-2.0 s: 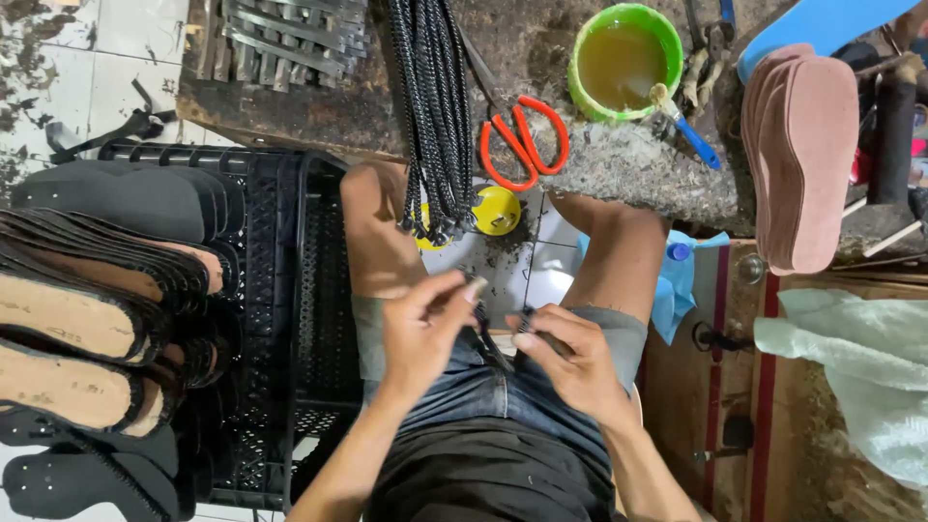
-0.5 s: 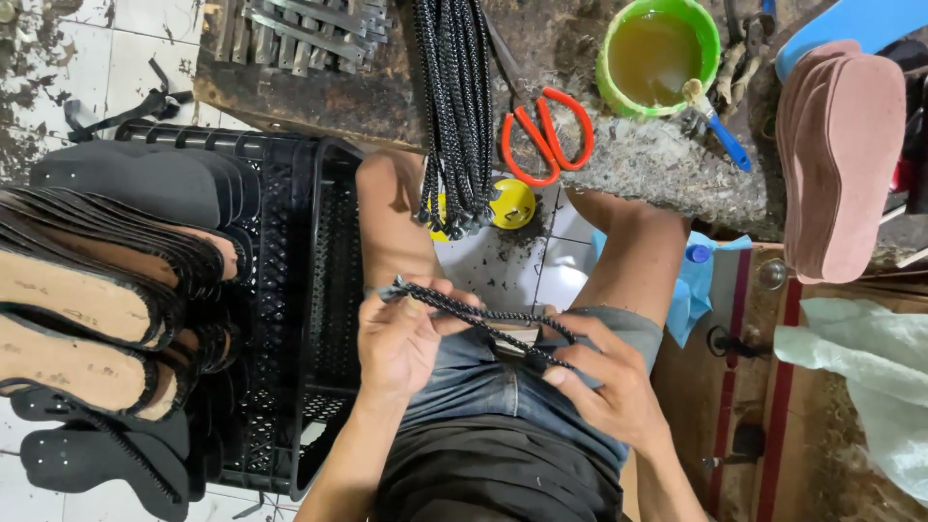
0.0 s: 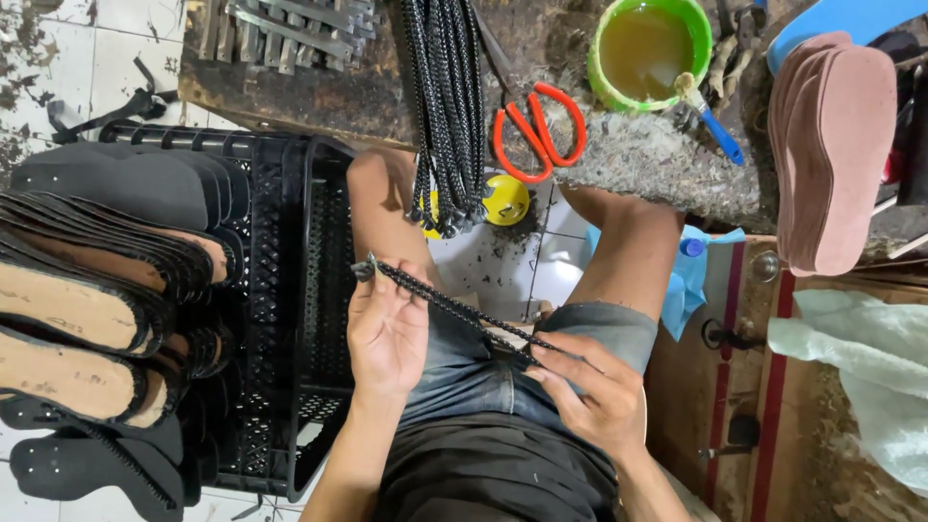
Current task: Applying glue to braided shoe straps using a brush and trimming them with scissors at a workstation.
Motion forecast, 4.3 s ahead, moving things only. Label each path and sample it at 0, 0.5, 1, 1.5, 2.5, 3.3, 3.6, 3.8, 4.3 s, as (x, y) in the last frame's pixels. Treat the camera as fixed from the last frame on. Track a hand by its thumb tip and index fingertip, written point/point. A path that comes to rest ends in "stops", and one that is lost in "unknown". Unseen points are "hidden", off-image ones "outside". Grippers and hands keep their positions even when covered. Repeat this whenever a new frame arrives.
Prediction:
orange-handled scissors: (522, 107) (522, 107) (522, 107) (522, 107) (522, 107) (517, 99) (523, 103) (555, 190) (551, 358)
black braided strap: (461, 309) (456, 305) (452, 307) (456, 309) (504, 332) (491, 267) (474, 246) (465, 233) (490, 257)
left hand: (384, 281)/(391, 264) (380, 279)/(386, 261) (377, 282)/(383, 264) (375, 279)/(380, 264) (500, 323)/(509, 316) (492, 278)/(492, 257) (480, 264)/(478, 248) (482, 245)/(480, 228) (490, 274)/(495, 249)
right hand: (533, 371)/(535, 356) (541, 363)/(550, 355) (538, 362)/(551, 353) (541, 363)/(562, 360) (519, 353)/(540, 329) (537, 153)/(532, 109) (529, 159)/(541, 114) (549, 209)/(576, 193) (575, 371)/(523, 386)

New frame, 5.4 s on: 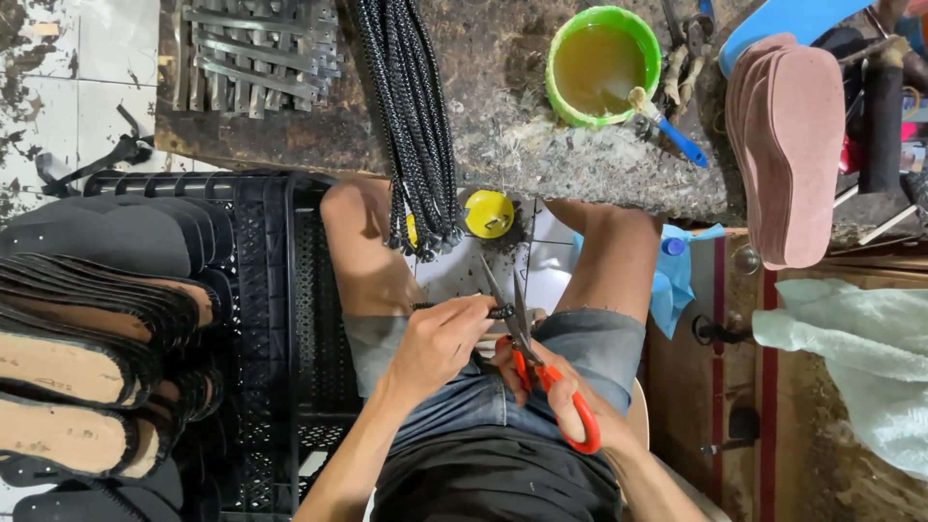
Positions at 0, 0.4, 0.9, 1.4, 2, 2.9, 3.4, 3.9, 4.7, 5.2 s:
orange-handled scissors: (531, 362) (527, 369) (534, 350) (497, 116) (495, 103) stops
blue-handled glue brush: (670, 129) (670, 129) (670, 129) (670, 129) (679, 127) (676, 90) (671, 151) (706, 209) (680, 205) (617, 216)
black braided strap: (496, 312) (490, 318) (491, 287) (463, 66) (502, 87) (539, 144) (533, 168) (529, 204) (518, 211) (541, 73)
left hand: (488, 318)/(490, 308) (483, 320)/(487, 315) (494, 302)/(496, 278) (484, 55)/(467, 71) (508, 53)/(489, 62) (543, 144)/(536, 131) (550, 162)/(545, 142) (547, 211)/(563, 176) (538, 212)/(565, 175) (515, 77)/(510, 63)
right hand: (559, 378)/(494, 373) (562, 397)/(495, 385) (558, 369)/(525, 385) (499, 131)/(507, 85) (682, 92)/(658, 99) (634, 51)/(644, 44) (626, 134)/(636, 144) (649, 167)/(664, 159) (622, 162)/(633, 157) (563, 223)/(623, 142)

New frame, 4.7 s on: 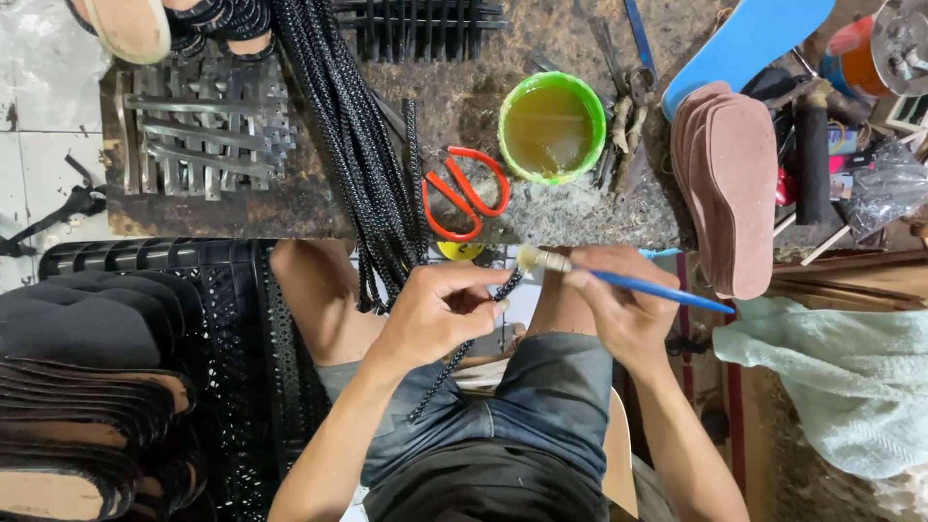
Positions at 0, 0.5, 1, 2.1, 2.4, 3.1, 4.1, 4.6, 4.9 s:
blue-handled glue brush: (624, 281) (567, 293) (624, 340) (633, 327) (650, 273) (652, 194) (614, 161) (627, 215) (675, 256)
black braided strap: (464, 348) (471, 240) (447, 222) (444, 172) (490, 107) outside outside stops
black braided strap: (413, 171) (413, 171) (413, 171) (413, 171) (413, 171) hidden (418, 116) (460, 197) (508, 275)
left hand: (491, 308)/(513, 271) (454, 202)/(449, 182) (479, 246)/(474, 240) (498, 235)/(495, 230) (522, 163)/(511, 170) outside (446, 145)/(414, 151) (471, 188)/(457, 173) (504, 268)/(506, 242)
right hand: (562, 265)/(573, 260) (514, 321)/(562, 247) (560, 327)/(577, 310) (575, 302)/(584, 295) (608, 254)/(599, 259) (629, 167)/(619, 170) (579, 136)/(584, 128) (588, 210)/(597, 209) (645, 247)/(642, 238)

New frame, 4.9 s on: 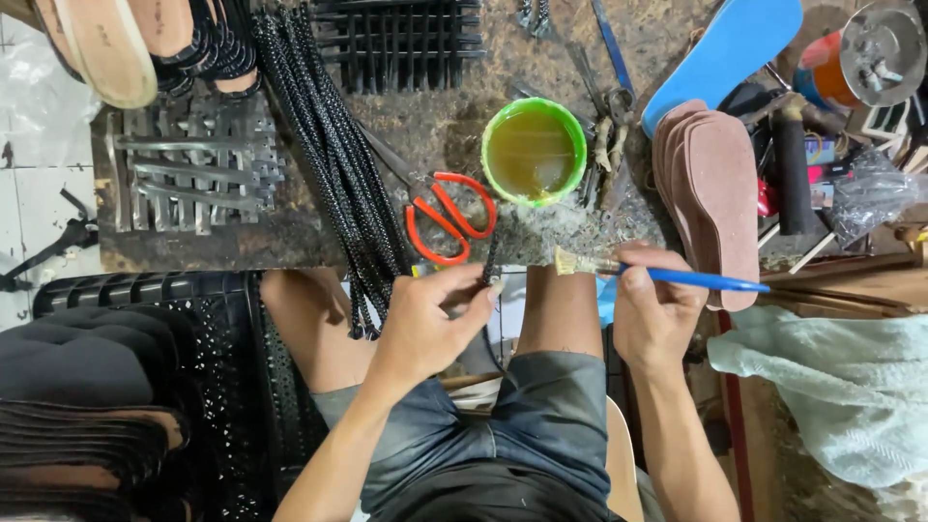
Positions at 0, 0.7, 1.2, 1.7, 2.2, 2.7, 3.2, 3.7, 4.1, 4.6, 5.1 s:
blue-handled glue brush: (660, 274) (636, 306) (655, 294) (592, 283) (644, 345) (648, 346) (677, 311) (724, 254) (705, 239) (678, 246) (602, 206)
black braided strap: (489, 304) (473, 382) (473, 360) (507, 240) (444, 187) (455, 193) (516, 122) outside outside outside hidden
left hand: (490, 292)/(492, 266) (493, 343)/(515, 299) (492, 319)/(510, 278) (541, 278)/(538, 268) (499, 227)/(498, 213) (512, 231)/(512, 208) (557, 187)/(554, 168) outside outside outside (411, 215)/(368, 217)
right hand: (628, 267)/(625, 259) (579, 297)/(586, 284) (619, 270)/(628, 256) (533, 310)/(593, 239) (580, 314)/(596, 308) (588, 312)/(597, 310) (625, 288)/(633, 286) (706, 231)/(692, 229) (685, 220)/(679, 214) (647, 226)/(657, 215) (605, 195)/(581, 210)

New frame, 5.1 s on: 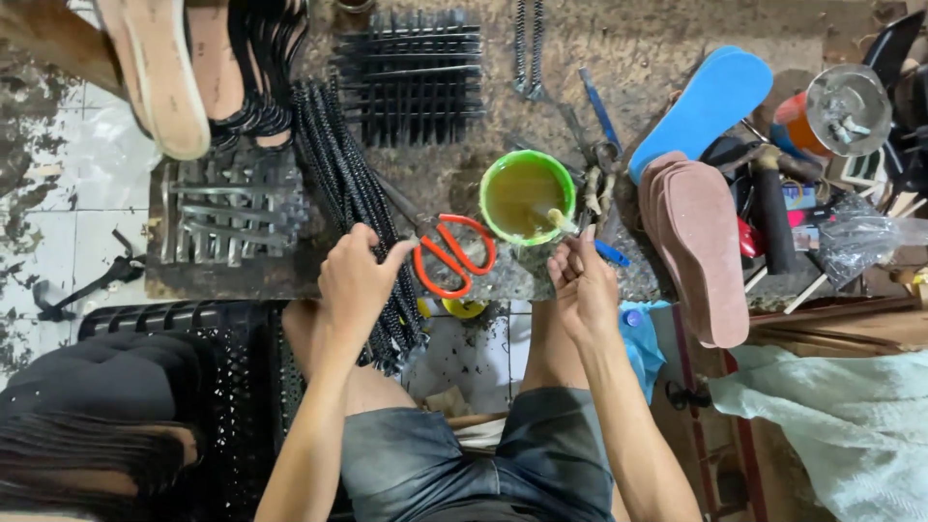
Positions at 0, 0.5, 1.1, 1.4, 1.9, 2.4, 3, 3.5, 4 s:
long black braided strap: hidden hidden (360, 242) (385, 278) (483, 358) (483, 462) (469, 445) (462, 456) (431, 443)
left hand: (413, 244)/(376, 246) (352, 219)/(342, 230) (345, 226)/(338, 231) (346, 273)/(381, 296) (460, 451)/(465, 436) (465, 408)/(448, 364) (454, 448)/(445, 408) (446, 447)/(458, 434) (362, 429)/(372, 403)
right hand: (587, 228)/(568, 242) (397, 289)/(397, 269) (369, 250)/(372, 225) (401, 298)/(397, 291) (465, 369)/(444, 362) (505, 499)/(471, 513) (482, 472)/(472, 476) (470, 479)/(468, 485) (484, 490)/(490, 477)

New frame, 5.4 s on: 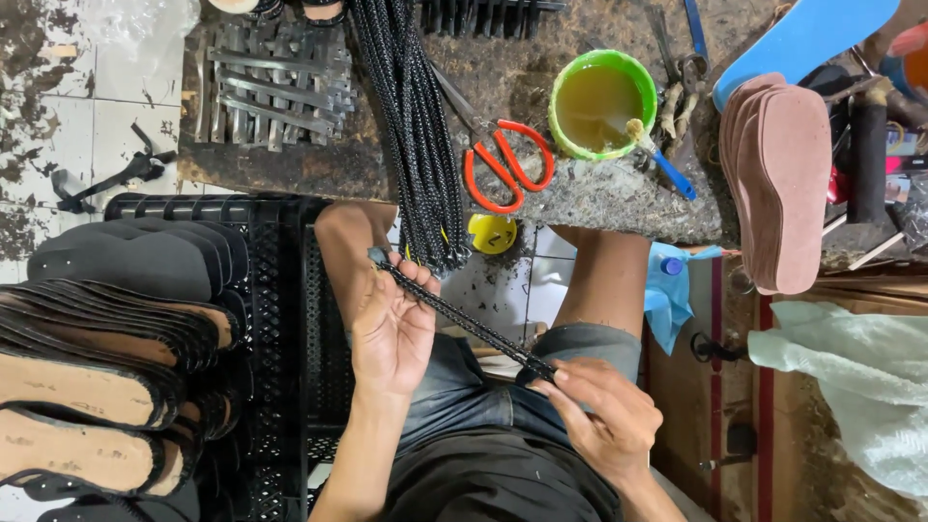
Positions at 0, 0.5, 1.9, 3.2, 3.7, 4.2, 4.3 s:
orange-handled scissors: (489, 145) (489, 145) (489, 145) (543, 369) (539, 398) (541, 384) (542, 384)
long black braided strap: (464, 320) (465, 317) (511, 344) (453, 292) (468, 307) (502, 325) (503, 326)
left hand: (385, 275)/(393, 259) (379, 270)/(386, 256) (489, 336)/(503, 326) (465, 301)/(455, 287) (481, 319)/(478, 293) (502, 335)/(500, 322) (499, 334)/(500, 321)
right hand: (536, 387)/(556, 376) (554, 382)/(566, 369) (520, 368)/(544, 323) (536, 384)/(549, 396) (560, 406)/(517, 423) (573, 393)/(527, 418) (567, 394)/(535, 412)

